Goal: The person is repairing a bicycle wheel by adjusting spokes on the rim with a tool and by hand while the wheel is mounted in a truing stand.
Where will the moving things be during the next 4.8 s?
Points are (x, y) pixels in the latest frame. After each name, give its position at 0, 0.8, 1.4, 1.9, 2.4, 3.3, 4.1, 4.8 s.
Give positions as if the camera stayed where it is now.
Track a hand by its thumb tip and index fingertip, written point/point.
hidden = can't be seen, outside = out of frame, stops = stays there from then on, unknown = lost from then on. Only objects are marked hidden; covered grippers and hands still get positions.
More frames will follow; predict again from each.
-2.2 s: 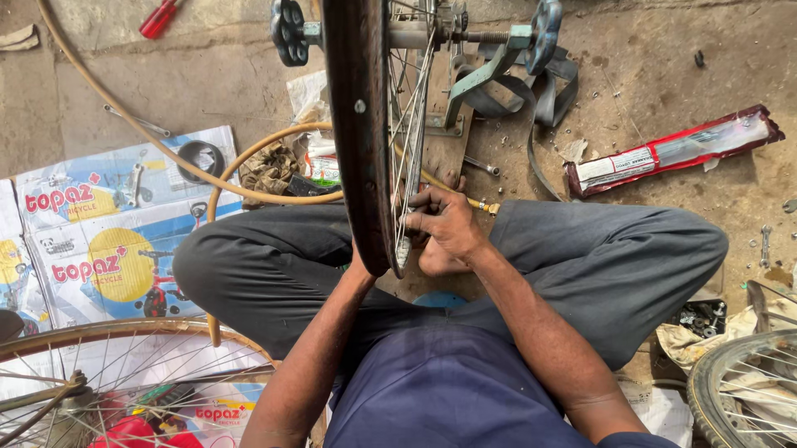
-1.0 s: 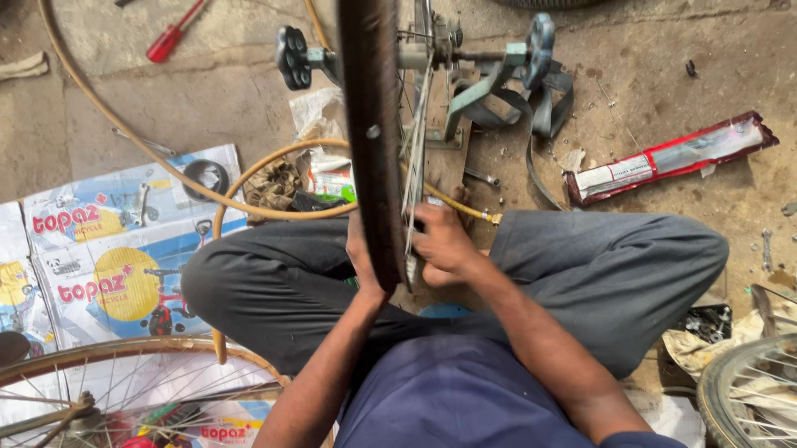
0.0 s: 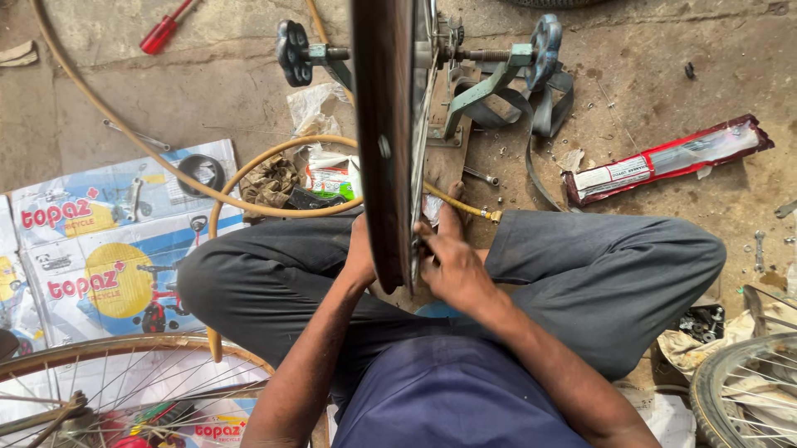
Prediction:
rusty spoked bicycle wheel without tire: (395, 118) (399, 119) (414, 115) (422, 109) (437, 113) (431, 106) (443, 115) (461, 101)
left hand: (414, 226)/(409, 217) (421, 254)/(419, 241) (413, 280)/(420, 255) (408, 276)/(421, 258) (416, 224)/(412, 209) (406, 224)/(398, 202) outside (418, 204)/(388, 113)
right hand: (425, 263)/(420, 238) (422, 293)/(421, 277) (408, 319)/(420, 308) (416, 309)/(418, 296) (433, 286)/(428, 279) (430, 229)/(428, 224) (426, 219)/(430, 211) (476, 182)/(468, 178)

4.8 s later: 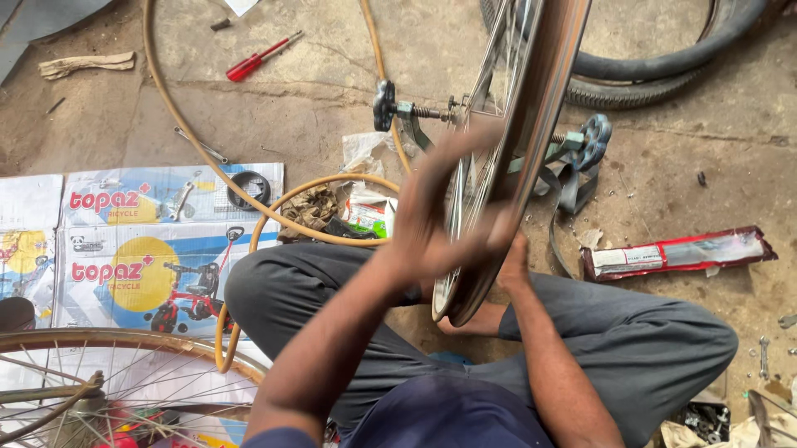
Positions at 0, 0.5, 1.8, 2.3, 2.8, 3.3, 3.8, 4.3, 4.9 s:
rusty spoked bicycle wheel without tire: (513, 149) (490, 152) stops
left hand: (497, 221)/(483, 145) (405, 231)/(403, 236) (418, 283)/(421, 272) (423, 291)/(425, 269) (430, 290)/(429, 267) (438, 302)/(441, 279) (439, 309)/(440, 277) (439, 306)/(440, 278) (439, 326)/(445, 305)
right hand: (500, 226)/(493, 222) (506, 211)/(505, 198) (487, 180)/(491, 187) (488, 179)/(491, 189) (490, 179)/(491, 191) (491, 178)/(492, 191) stops

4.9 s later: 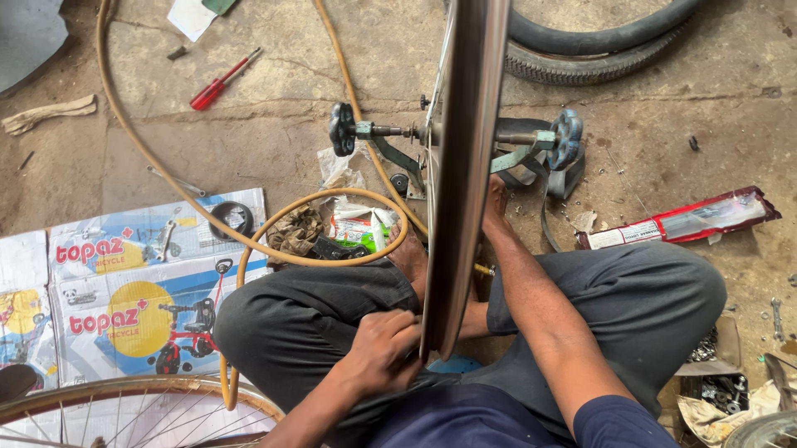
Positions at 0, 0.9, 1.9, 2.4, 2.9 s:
rusty spoked bicycle wheel without tire: (462, 159) (464, 159) (445, 163) (411, 160) (416, 153)
left hand: (424, 354)/(427, 332) (431, 354)/(419, 340) (422, 349)/(421, 335) (430, 258)/(436, 262) (428, 278)/(426, 265)
right hand: (473, 177)/(473, 197) (481, 167)/(472, 195) (468, 183)/(478, 181) (454, 256)/(451, 243) (444, 260)/(443, 246)

